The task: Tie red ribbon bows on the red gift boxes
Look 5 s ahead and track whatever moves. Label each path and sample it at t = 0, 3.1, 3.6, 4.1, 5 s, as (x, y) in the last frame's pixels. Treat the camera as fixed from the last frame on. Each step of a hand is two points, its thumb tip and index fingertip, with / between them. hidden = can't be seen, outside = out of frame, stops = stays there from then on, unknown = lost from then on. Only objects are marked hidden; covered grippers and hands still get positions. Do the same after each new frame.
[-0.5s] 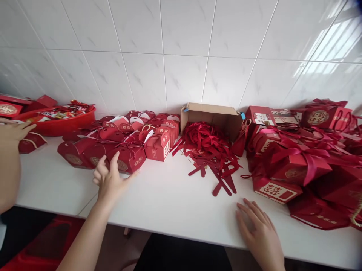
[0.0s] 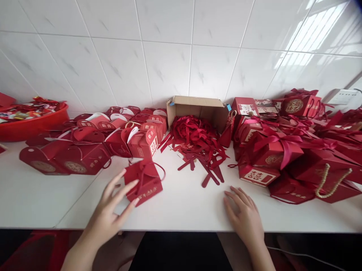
small red gift box with red cord handles: (144, 183) (174, 183) (174, 183) (174, 183) (179, 190)
red satin ribbon: hidden (250, 240) (252, 235) (246, 205) (216, 198)
right hand: (226, 199)/(225, 193) outside/(361, 237) (331, 200)/(316, 201) (230, 176)/(240, 193) (193, 175)/(202, 186)

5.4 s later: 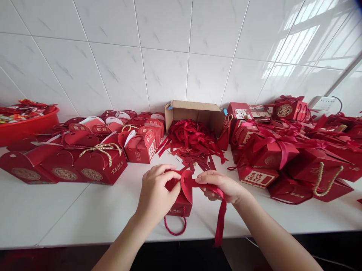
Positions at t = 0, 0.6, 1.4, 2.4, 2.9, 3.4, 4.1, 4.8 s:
red satin ribbon: (222, 199) (193, 189) (196, 202) (198, 201) (192, 184) (200, 183) (201, 182) (189, 180)
left hand: (178, 179)/(180, 181) (174, 166)/(176, 165) (164, 182)/(165, 176) (164, 188)/(164, 175) (124, 185)/(117, 178) (169, 182)/(170, 188) (167, 207)/(173, 205) (144, 176)/(148, 168)
right hand: (195, 180)/(206, 189) (180, 170)/(181, 175) (184, 169)/(188, 179) (168, 175)/(167, 183) (201, 186)/(201, 182) (205, 183)/(207, 186) (234, 188)/(226, 171) (221, 173)/(213, 178)

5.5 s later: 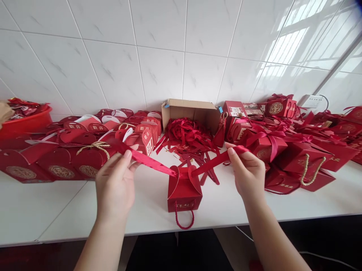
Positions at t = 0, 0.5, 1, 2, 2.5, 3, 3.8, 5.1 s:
red satin ribbon: (182, 174) (182, 171) (183, 172) (185, 153) (183, 154) (186, 158) (184, 164) (183, 180)
left hand: (131, 152)/(131, 154) (162, 128)/(166, 123) (170, 126)/(175, 128) (192, 143)/(193, 157) (177, 144)/(181, 157) (174, 164)/(176, 151) (182, 156)/(188, 170) (172, 180)/(169, 173)
right hand: (230, 151)/(226, 154) (216, 123)/(208, 118) (213, 116)/(202, 118) (196, 136)/(186, 144) (194, 149)/(181, 148) (205, 152)/(195, 149) (195, 155)/(187, 152) (195, 173)/(199, 181)

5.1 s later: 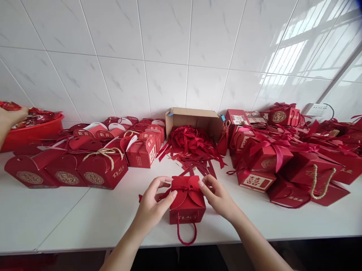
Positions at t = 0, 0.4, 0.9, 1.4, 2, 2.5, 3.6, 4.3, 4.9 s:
red satin ribbon: (186, 189) (185, 191) (188, 192) (195, 185) (192, 190) (189, 191) (190, 195) (187, 191) (188, 192)
left hand: (175, 189)/(172, 182) (176, 191)/(171, 186) (168, 188)/(154, 199) (186, 193)/(185, 176) (156, 180)/(154, 200) (150, 159)/(154, 157) (164, 135)/(175, 145) (174, 185)/(170, 189) (179, 188)/(164, 193)
right hand: (198, 182)/(203, 191) (192, 185)/(204, 189) (202, 185)/(217, 196) (213, 181)/(205, 180) (238, 171)/(235, 173) (226, 155)/(227, 162) (227, 155)/(224, 168) (198, 196)/(206, 196) (203, 195)/(212, 203)

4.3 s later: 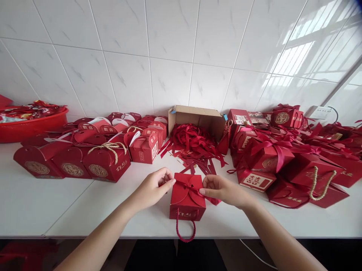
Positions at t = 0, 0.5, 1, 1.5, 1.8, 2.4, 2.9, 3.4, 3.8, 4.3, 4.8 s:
small red gift box with red cord handles: (187, 197) (187, 197) (188, 198) (188, 198) (188, 198) (188, 198) (188, 198) (188, 198) (188, 198) (184, 202) (182, 204)
red satin ribbon: (188, 186) (189, 187) (191, 187) (194, 178) (190, 179) (187, 181) (193, 182) (191, 179) (188, 180) (186, 184) (185, 183)
left hand: (176, 179)/(172, 183) (181, 182)/(166, 187) (176, 182)/(168, 185) (189, 174)/(187, 176) (185, 178)/(183, 177) (173, 175)/(168, 192) (203, 162)/(205, 165) (190, 181)/(189, 181) (186, 185)/(187, 185) (183, 186)/(185, 188) (186, 181)/(186, 182)
right hand: (199, 191)/(206, 192) (204, 190)/(212, 199) (218, 191)/(213, 193) (204, 183)/(203, 181) (192, 183)/(191, 186) (192, 180)/(190, 188) (187, 187)/(190, 196) (190, 181)/(195, 196) (191, 180)/(198, 179) (188, 189)/(185, 187) (188, 184)/(188, 196)

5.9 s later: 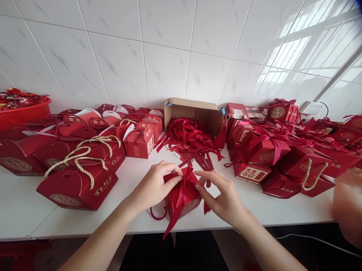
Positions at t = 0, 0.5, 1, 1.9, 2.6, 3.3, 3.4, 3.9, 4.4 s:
small red gift box with red cord handles: (183, 196) (184, 197) (183, 194) (185, 192) (183, 192) (185, 194) (186, 193) (188, 190) (188, 191)
left hand: (180, 177)/(182, 180) (177, 177)/(180, 179) (172, 172)/(180, 172) (183, 174)/(179, 176) (182, 172)/(174, 179) (189, 180)/(175, 182) (190, 181)/(173, 183) (189, 176)/(177, 184) (191, 179)/(172, 181)
right hand: (199, 186)/(193, 176) (190, 172)/(181, 171) (188, 186)/(174, 188) (189, 189)/(174, 192) (188, 189)/(175, 196) (191, 184)/(184, 193) (196, 177)/(192, 183) (198, 175)/(196, 168) (197, 170)/(203, 181)

